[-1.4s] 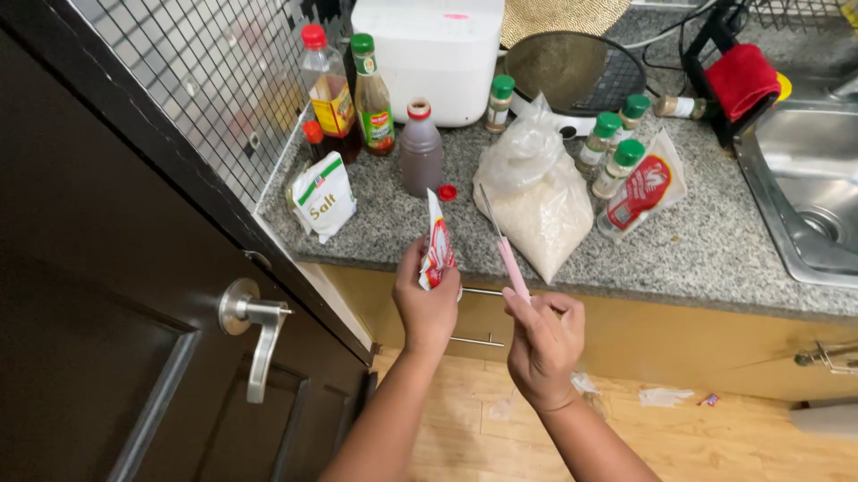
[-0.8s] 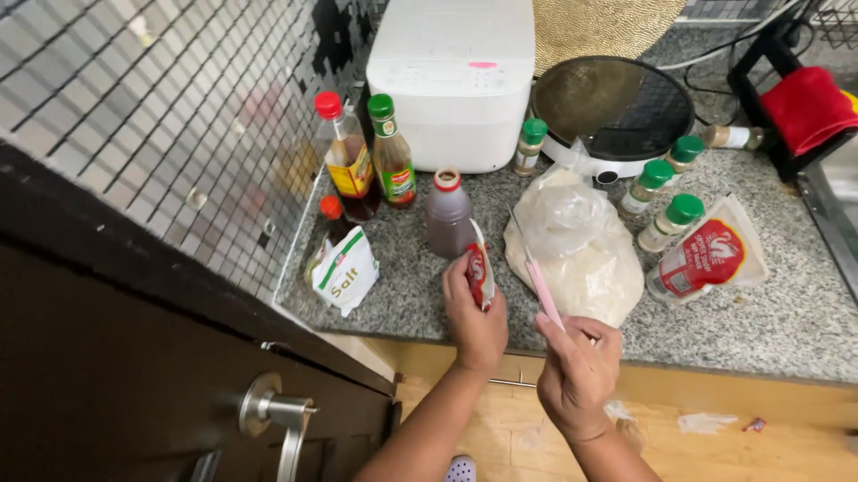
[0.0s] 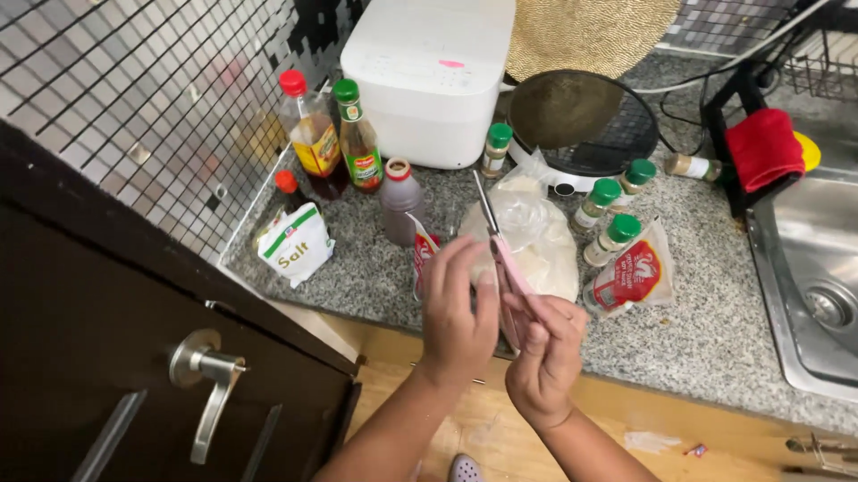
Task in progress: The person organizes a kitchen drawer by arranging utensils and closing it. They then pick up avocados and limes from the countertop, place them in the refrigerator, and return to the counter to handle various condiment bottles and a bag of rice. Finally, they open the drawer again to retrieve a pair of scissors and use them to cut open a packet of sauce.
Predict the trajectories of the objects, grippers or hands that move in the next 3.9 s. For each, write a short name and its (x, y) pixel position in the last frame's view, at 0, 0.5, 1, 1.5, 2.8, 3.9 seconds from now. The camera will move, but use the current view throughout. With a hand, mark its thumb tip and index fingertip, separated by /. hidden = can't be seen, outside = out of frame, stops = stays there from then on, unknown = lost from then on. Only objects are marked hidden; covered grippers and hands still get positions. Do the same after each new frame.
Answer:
pink-handled scissors: (504, 260) (459, 273) (486, 278) (478, 293) (503, 349) (520, 389)
red and white sauce packet: (425, 260) (425, 260) (425, 260) hidden (439, 325) (450, 363)
left hand: (485, 276)/(476, 245) (458, 242)/(466, 226) (497, 287)/(507, 266) (418, 258)/(432, 240) (437, 285)/(444, 280) (444, 323)/(448, 319)
right hand: (532, 323)/(535, 297) (507, 342)/(523, 306) (480, 342)/(496, 310) (464, 331)/(464, 299) (481, 389)/(515, 380) (507, 433)/(554, 420)

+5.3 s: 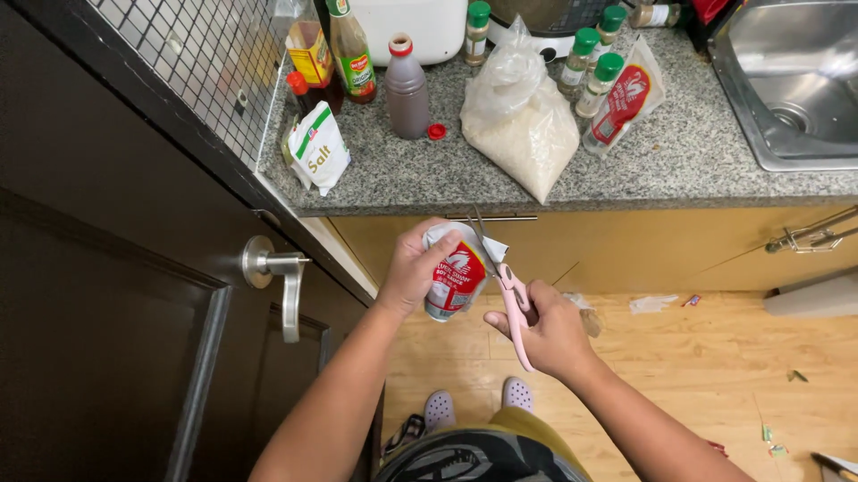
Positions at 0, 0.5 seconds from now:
pink-handled scissors: (505, 281) (541, 261)
red and white sauce packet: (457, 272) (483, 254)
left hand: (456, 236)/(464, 238) (475, 218)/(480, 219)
right hand: (489, 318)/(528, 313) (533, 294)/(563, 289)

